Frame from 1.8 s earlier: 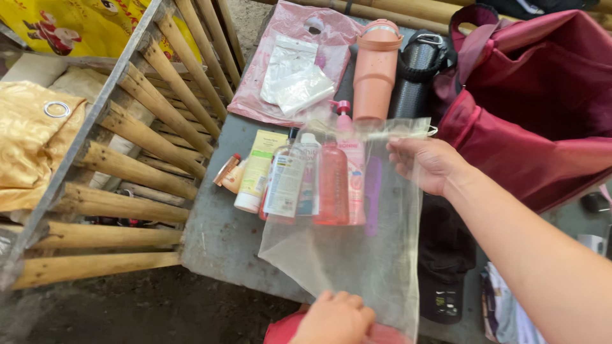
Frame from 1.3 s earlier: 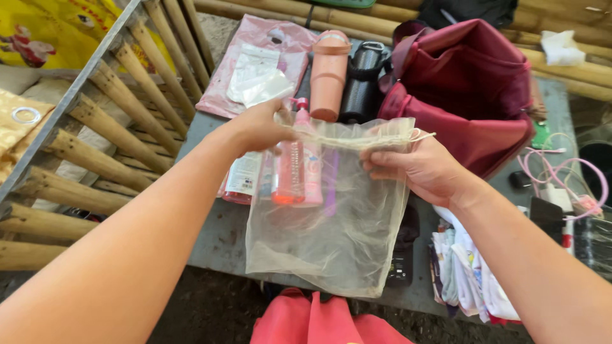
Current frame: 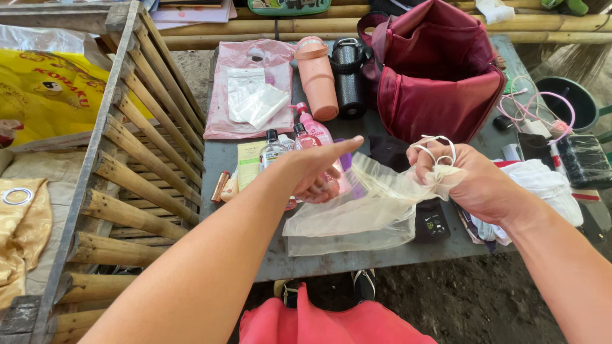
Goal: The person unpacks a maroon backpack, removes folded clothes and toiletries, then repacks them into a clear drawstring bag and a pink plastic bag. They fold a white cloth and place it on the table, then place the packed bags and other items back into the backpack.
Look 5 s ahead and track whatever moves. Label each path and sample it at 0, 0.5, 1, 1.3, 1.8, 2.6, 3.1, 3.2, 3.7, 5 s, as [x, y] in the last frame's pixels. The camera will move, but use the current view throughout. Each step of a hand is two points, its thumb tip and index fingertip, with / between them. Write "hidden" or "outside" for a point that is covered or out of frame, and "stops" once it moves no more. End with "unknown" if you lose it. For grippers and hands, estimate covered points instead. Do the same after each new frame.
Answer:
sheer drawstring bag: [368, 208] [365, 217] [344, 206] [331, 212] [306, 216] [311, 221] [305, 217] [310, 210] [303, 203] [303, 219]
red bottle with black cap: [308, 143] [308, 143] [308, 143] [308, 143] [308, 143] [308, 143] [308, 143] [308, 143] [308, 143] [324, 136]
left hand: [359, 143]/[333, 178] [320, 177]/[332, 186] [265, 167]/[269, 168] [267, 214]/[270, 204] [231, 216]/[236, 207] [245, 247]/[252, 239] [235, 221]/[235, 211] [237, 213]/[239, 203] [232, 221]/[248, 194] [262, 260]/[248, 220]
right hand: [416, 184]/[429, 186] [430, 174]/[431, 172] [395, 200]/[401, 194] [406, 177]/[387, 181] [389, 181]/[373, 186] [377, 194]/[359, 197] [376, 209]/[358, 198] [376, 209]/[354, 192] [357, 209]/[344, 176] [315, 136]/[324, 120]

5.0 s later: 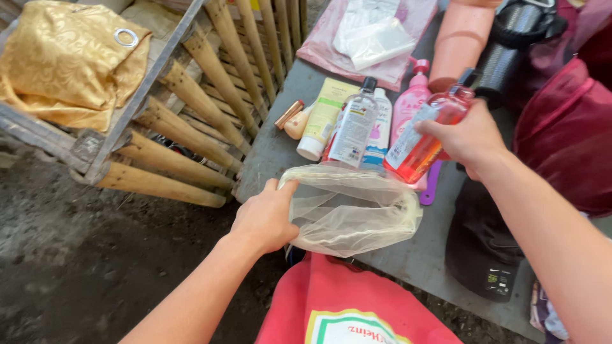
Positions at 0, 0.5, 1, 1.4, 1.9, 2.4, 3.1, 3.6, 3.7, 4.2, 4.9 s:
sheer drawstring bag: [349, 210] [332, 208] [343, 199] [347, 205] [345, 200] [343, 196] [327, 198] [356, 200] [356, 199] [351, 195] [316, 211]
red bottle with black cap: [428, 132] [327, 190] [359, 206] [367, 208] stops
clear labelled bottle with black cap: [352, 126] [352, 126] [352, 126] [352, 126] [365, 112] [341, 166] [332, 177] [339, 183] stops
pink pump bottle: [409, 110] [409, 110] [409, 110] [409, 110] [409, 110] [409, 110] [409, 110] [409, 110] [409, 122] [415, 125] [237, 189]
left hand: [287, 229]/[293, 180] [298, 200]/[305, 149] [288, 207]/[301, 159] [288, 217]/[299, 168] [280, 210]/[305, 195] [300, 190]/[310, 139] [277, 197]/[296, 152] [292, 197]/[306, 154] [292, 197]/[306, 153] [285, 191]/[298, 146] [288, 183]/[311, 134]
right hand: [416, 124]/[438, 109] [316, 216]/[330, 166] [358, 219]/[382, 184] [385, 105]/[401, 104] [363, 99]/[376, 88] [349, 192]/[379, 137] [337, 184]/[357, 170] [411, 127]/[440, 120] [401, 136]/[430, 134] [402, 152]/[416, 141] [291, 181]/[338, 124]

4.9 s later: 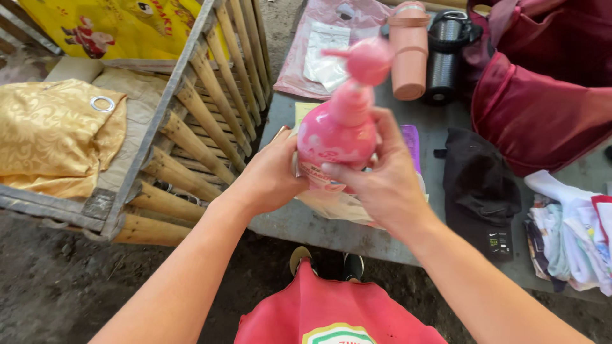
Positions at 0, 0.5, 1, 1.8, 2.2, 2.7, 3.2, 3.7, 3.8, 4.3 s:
sheer drawstring bag: [339, 199] [355, 180] [367, 182] [359, 182] [362, 168] [363, 169] [359, 184] [361, 180] [362, 179] [345, 173]
pink pump bottle: [339, 129] [299, 149] [311, 141] [318, 151] stops
White Dove bottle: [357, 116] [357, 116] [361, 124] [427, 81] [322, 183] [316, 196] stops
yellow-green tube: [305, 114] [305, 114] [305, 114] [305, 114] [305, 114] [305, 114] [326, 113] [360, 75] [391, 58] [352, 186]
left hand: [309, 180]/[321, 133] [302, 179]/[309, 137] [307, 186]/[302, 139] [293, 192]/[301, 136] [307, 198]/[317, 136] [300, 201]/[300, 146] [305, 197]/[296, 144] [304, 197]/[296, 139] [302, 198]/[296, 139] [298, 201]/[302, 135]
right hand: [323, 166]/[352, 113] [324, 169]/[321, 138] [363, 123]/[378, 124] [411, 128]/[456, 45] [321, 207]/[316, 168] [338, 180]/[324, 168] [320, 128]/[341, 127] [354, 88]/[358, 72] [386, 71]/[400, 43] [355, 194]/[355, 169]

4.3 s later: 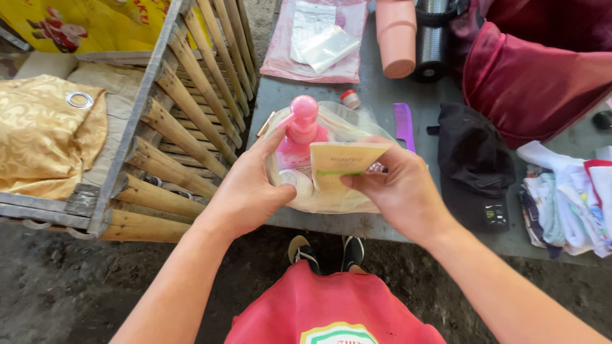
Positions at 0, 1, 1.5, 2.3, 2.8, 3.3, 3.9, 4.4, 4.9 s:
sheer drawstring bag: [335, 158] [352, 166] [367, 169] [363, 169] [349, 166] [339, 185] [338, 187] [353, 178] [358, 172]
yellow-green tube: [342, 170] [347, 195] stops
small white bottle with blue cap: hidden hidden hidden hidden [413, 125] [370, 218] [355, 218] [364, 210] [364, 210]
left hand: [288, 189]/[288, 120] [295, 185]/[294, 127] [302, 176]/[297, 120] [301, 166]/[284, 117] [370, 238]/[354, 177] [380, 263]/[376, 265] [371, 268]/[367, 266] [375, 255]/[372, 252] [381, 231]/[376, 249]
right hand: [347, 179]/[345, 152] [420, 225]/[399, 202] [370, 106]/[359, 103] [321, 119]/[324, 116] [437, 107]/[453, 91] [365, 224]/[367, 207] [364, 225]/[355, 210] [346, 100]/[351, 98] [341, 126]/[341, 111]

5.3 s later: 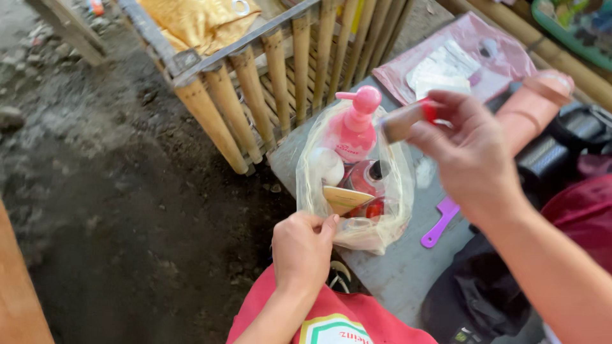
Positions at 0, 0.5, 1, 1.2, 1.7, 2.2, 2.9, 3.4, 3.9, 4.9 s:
sheer drawstring bag: [354, 182] [344, 180] [345, 182] [349, 179] [355, 178] [362, 171] [354, 183] [356, 182] [356, 179] [356, 159]
small brown bottle with red cap: [408, 119] [328, 212] [330, 214] stops
left hand: [338, 214]/[329, 226] [330, 235]/[318, 209] [332, 237]/[313, 203] [336, 234]/[316, 201] [342, 231]/[316, 193] [346, 216]/[318, 178] [322, 220]/[295, 179] [328, 219]/[298, 177] [328, 218]/[300, 173] [336, 209]/[306, 165]
right hand: [418, 126]/[430, 95] [336, 225]/[321, 213] [330, 218]/[324, 213] [332, 221]/[325, 215] [395, 101]/[389, 101] [382, 121]/[383, 118] [349, 189]/[331, 170] [321, 196]/[318, 188] [364, 130]/[356, 136] [377, 111]/[372, 105]

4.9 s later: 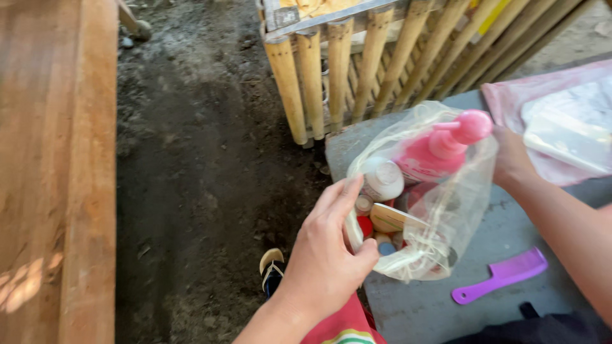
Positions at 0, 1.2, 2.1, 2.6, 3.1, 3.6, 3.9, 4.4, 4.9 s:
sheer drawstring bag: [421, 196] [399, 216] [429, 234] [430, 220] [412, 229] [392, 210] [415, 216] [414, 202] [415, 208]
purple comb: [501, 275] [501, 275] [501, 275] [554, 283] [512, 303] [388, 164] [366, 158] [378, 155] hidden
left hand: [372, 242]/[360, 178] [340, 225]/[355, 169] [375, 229]/[385, 176] [381, 226]/[397, 175] [364, 197]/[384, 150] [342, 186]/[367, 134] [356, 199]/[381, 142] [363, 191]/[383, 132] [371, 190]/[393, 132]
right hand: [468, 143]/[465, 133] [361, 206]/[361, 199] [506, 288]/[503, 307] [549, 314]/[550, 314] [580, 307]/outside [460, 181]/[460, 159] [388, 165]/[393, 152] [377, 189]/[399, 145] [431, 189]/[437, 175]

